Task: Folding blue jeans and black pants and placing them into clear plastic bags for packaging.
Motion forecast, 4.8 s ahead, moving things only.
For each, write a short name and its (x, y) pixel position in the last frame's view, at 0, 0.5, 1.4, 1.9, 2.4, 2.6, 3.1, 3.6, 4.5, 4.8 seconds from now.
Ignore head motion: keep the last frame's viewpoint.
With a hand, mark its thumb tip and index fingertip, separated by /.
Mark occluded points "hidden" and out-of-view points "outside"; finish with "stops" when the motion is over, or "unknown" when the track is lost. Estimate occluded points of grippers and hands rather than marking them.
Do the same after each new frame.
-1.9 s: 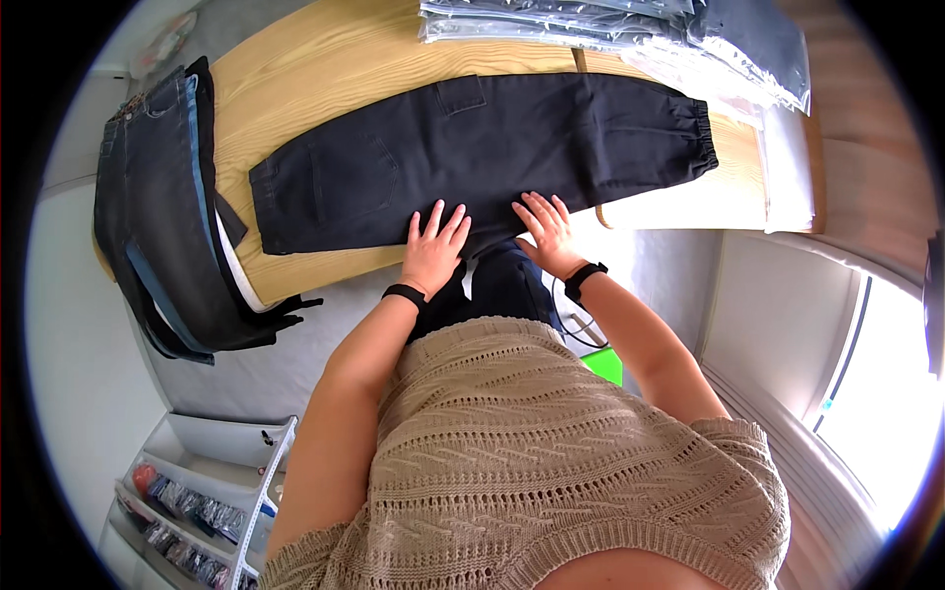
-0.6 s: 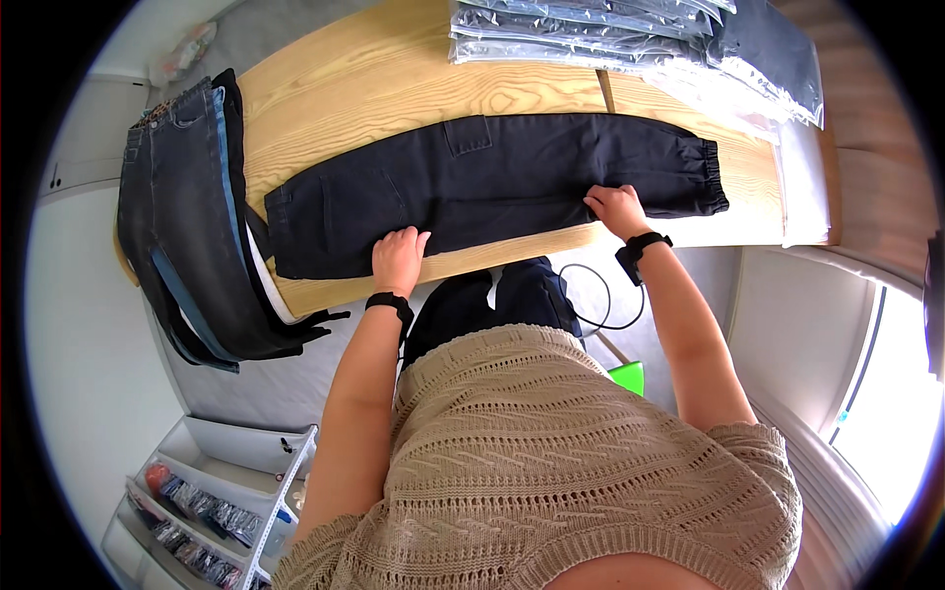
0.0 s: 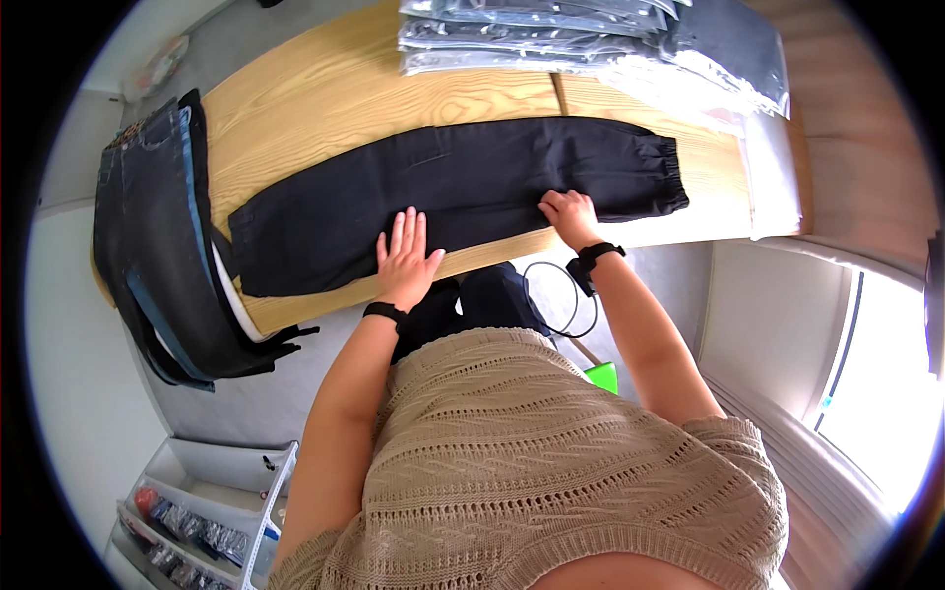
black cargo pants: (465, 184) (470, 187) (480, 184) (491, 179) (503, 178) (486, 176) (435, 190) (436, 192) (420, 200) (416, 202)
left hand: (437, 252)/(419, 216) (434, 260)/(410, 218) (429, 268)/(400, 221) (476, 254)/(448, 208) unknown
right hand: (540, 205)/(545, 203) (657, 179)/(672, 180) (649, 174)/(651, 182) (690, 167)/(682, 170) (686, 156)/(672, 149) (596, 174)/(601, 145) (501, 217)/(481, 182) (482, 233)/(461, 194) (474, 238)/(456, 201) (478, 238)/(456, 201)

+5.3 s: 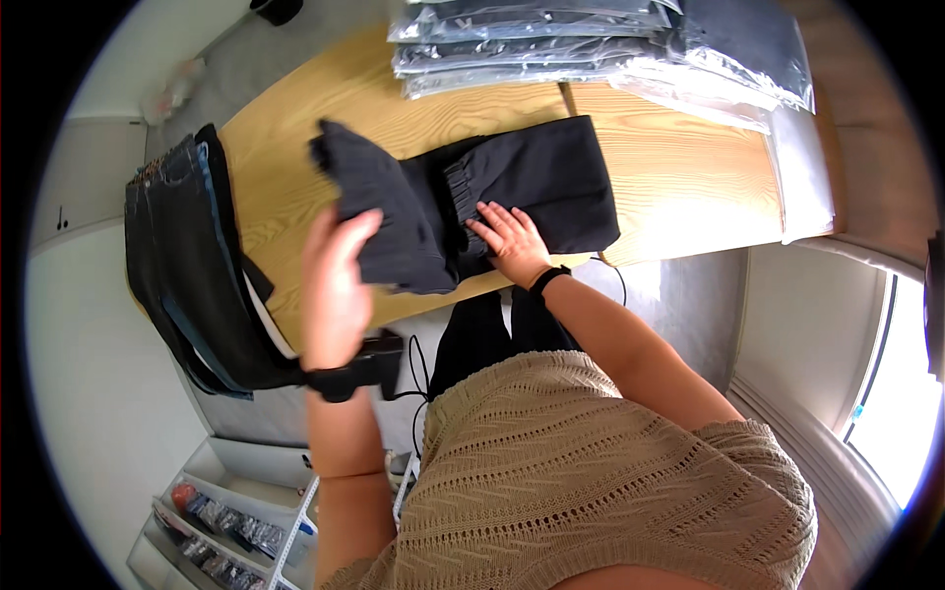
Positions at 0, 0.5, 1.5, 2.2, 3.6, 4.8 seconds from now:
black cargo pants: (470, 204) (520, 189) (517, 186) (518, 181) (517, 182) (524, 186)
left hand: (367, 216)/(375, 198) (491, 235)/(491, 200) (507, 267)/(490, 213) (485, 240)/(480, 211) (479, 254)/(501, 226) (462, 279)/(476, 232)
right hand: (490, 257)/(469, 220) (477, 260)/(473, 230) (592, 163)/(585, 160) (596, 187)/(613, 162) (590, 223)/(566, 204) (759, 177)/(763, 176)

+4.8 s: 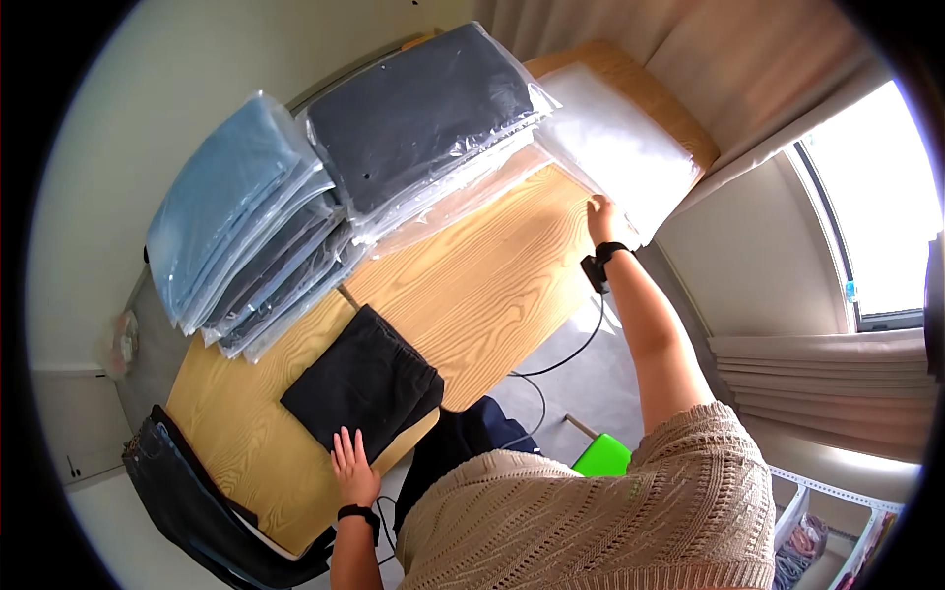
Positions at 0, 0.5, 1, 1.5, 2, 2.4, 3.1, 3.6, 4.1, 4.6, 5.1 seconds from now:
black cargo pants: (362, 383) (362, 383) (362, 383) (362, 383) (362, 383) (362, 383) (381, 372) (397, 353) (401, 343) (414, 335) (353, 406)
clear plastic zip bag: (617, 147) (617, 139) (610, 135) (549, 291) (358, 427) (304, 470) (294, 443) (278, 461) (277, 455) (275, 447) (275, 447)
left hand: (366, 469)/(355, 432) (366, 478)/(353, 441) (366, 477)/(353, 437) (381, 458)/(355, 419) (324, 446)/(306, 421) (266, 499)/(274, 487) (263, 508)/(266, 502) (361, 497)/(327, 479) (368, 475)/(329, 453) (378, 407)/(366, 404) (338, 491)/(335, 481)
right hand: (585, 202)/(591, 196) (614, 200)/(622, 192) (632, 172)/(627, 176) (499, 332)/(501, 325) (366, 513)/(363, 503) (343, 448)/(342, 436) (418, 386)/(421, 371) (419, 354)/(437, 338) (427, 343)/(424, 322) (446, 338)/(450, 322) (360, 418)/(349, 392)

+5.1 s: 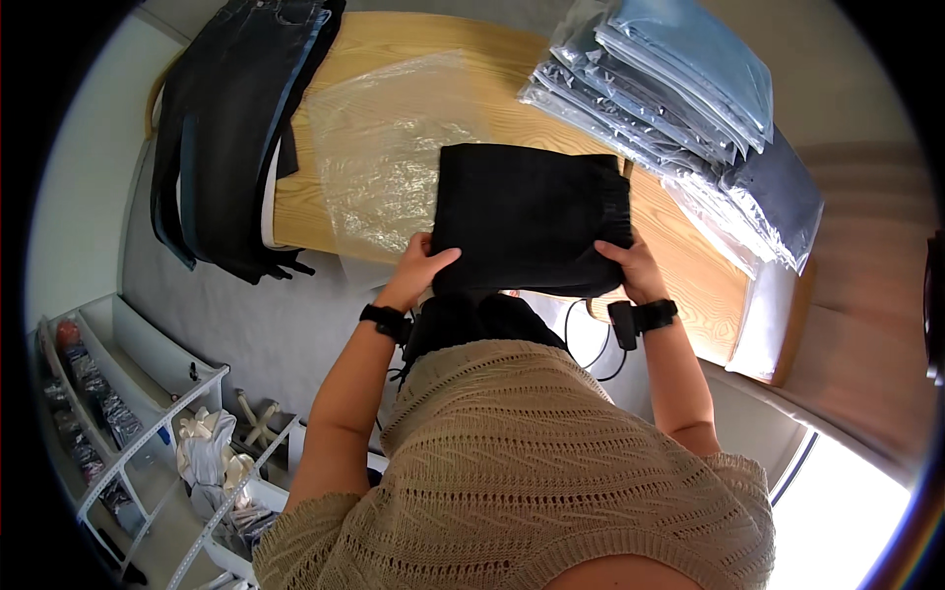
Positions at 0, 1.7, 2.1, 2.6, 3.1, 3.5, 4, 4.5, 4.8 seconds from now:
black cargo pants: (529, 218) (438, 198) (444, 199) (443, 197) (448, 211) (505, 177) (550, 201) (536, 222) (511, 241)
clear plastic zip bag: (396, 155) (396, 155) (396, 155) (396, 155) (396, 155) (397, 168) (411, 143) (412, 146) (414, 138)
left hand: (456, 250)/(440, 237) (459, 264)/(428, 208) (460, 261)/(430, 205) (473, 256)/(437, 208) (420, 272)/(415, 240) (390, 281)/(392, 267) (427, 239)/(420, 243) (423, 227)/(431, 217) (417, 222)/(435, 185)
right hand: (597, 244)/(598, 221) (456, 261)/(444, 223) (476, 239)/(497, 209) (467, 224)/(467, 226) (466, 232)/(468, 219) (534, 213)/(531, 194) (582, 238)/(581, 217) (561, 272)/(573, 238) (545, 290)/(556, 248)

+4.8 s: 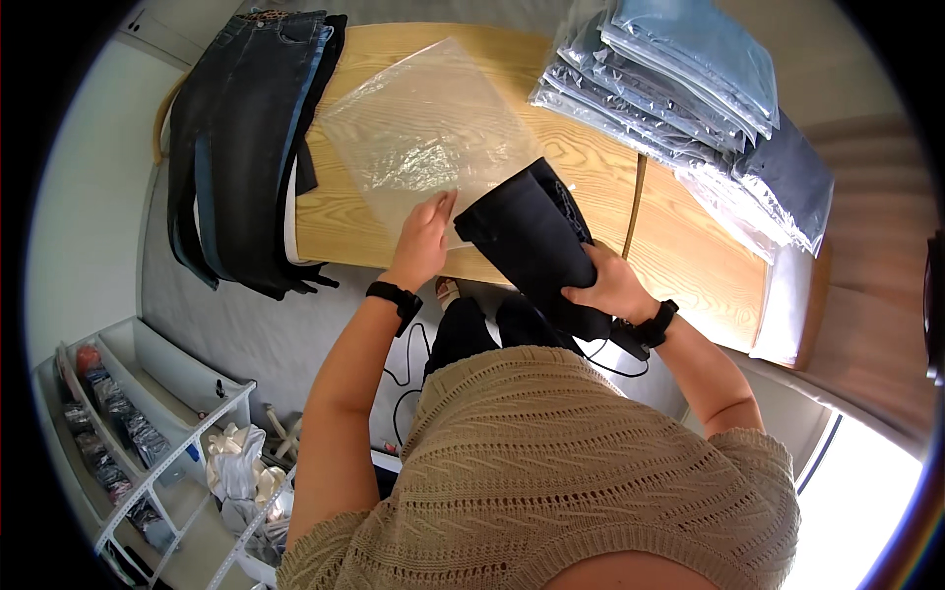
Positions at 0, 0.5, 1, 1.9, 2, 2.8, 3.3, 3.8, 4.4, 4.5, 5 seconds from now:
black cargo pants: (534, 243) (532, 238) (511, 210) (449, 192) (450, 192) (448, 188) (406, 141) (396, 125) (396, 124) (397, 123) (461, 248)
clear plastic zip bag: (428, 147) (441, 144) (443, 143) (424, 159) (425, 160) (433, 167) (427, 167) (436, 170) (431, 169) (431, 167) (450, 197)
left hand: (440, 231)/(455, 193) (441, 231)/(464, 190) (488, 238)/(512, 201) (453, 282)/(464, 265) (454, 287)/(465, 270) (486, 295)/(487, 263) (487, 307)/(492, 277) (483, 316)/(491, 291) (405, 269)/(409, 286) (388, 269)/(391, 288) (188, 219)/(203, 263)
right hand: (570, 289)/(578, 247) (555, 278)/(559, 243) (525, 234)/(536, 218) (511, 188)/(505, 167) (516, 190)/(509, 166) (490, 219)/(487, 218) (449, 171)/(449, 176) (463, 236)/(452, 231) (548, 192)/(545, 202) (554, 193)/(551, 203) (701, 73)/(676, 89)

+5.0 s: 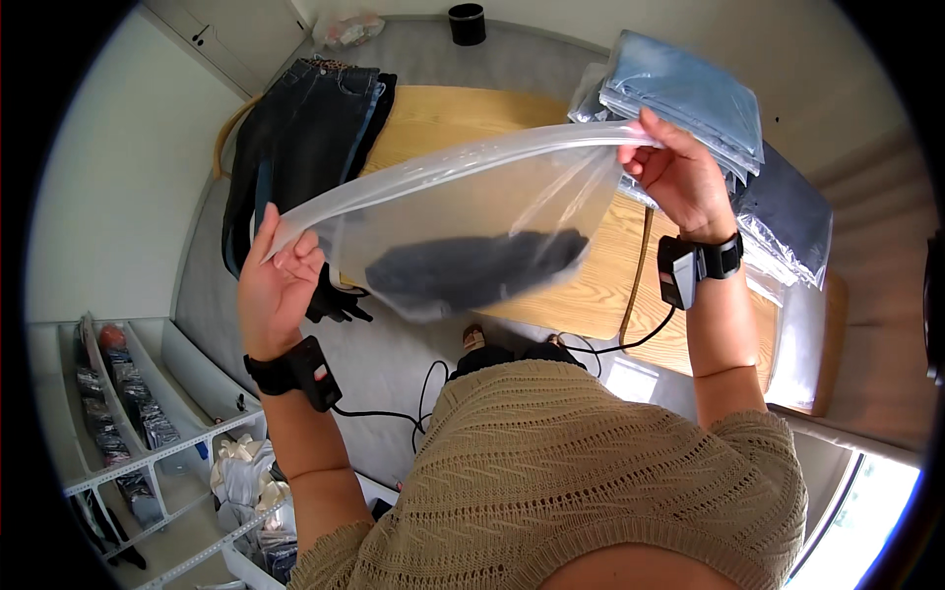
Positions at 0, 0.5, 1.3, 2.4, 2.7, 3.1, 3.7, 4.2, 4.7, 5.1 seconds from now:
black cargo pants: (475, 270) (459, 192) (480, 209) (487, 235) (487, 235) (487, 233) (484, 239) (484, 240) (495, 253) (498, 254)
clear plastic zip bag: (465, 221) (458, 176) (490, 256) (495, 268) (495, 268) (495, 266) (487, 251) (489, 248) (498, 258) (500, 260)
left hand: (272, 208)/(278, 241) (297, 193)/(310, 214) (413, 280)/(417, 287) (412, 308)/(414, 301) (422, 309)/(447, 299) (438, 316)/(450, 295) (417, 269)/(436, 296) (416, 269)/(433, 297) (422, 278)/(437, 308) (430, 288)/(437, 306)
right hand: (648, 117)/(629, 133) (631, 136)/(609, 147) (569, 253)/(569, 255) (591, 279)/(587, 266) (580, 295)/(551, 283) (566, 294)/(549, 277) (572, 251)/(564, 268) (579, 248)/(577, 257) (587, 272)/(586, 288) (588, 276)/(586, 294)

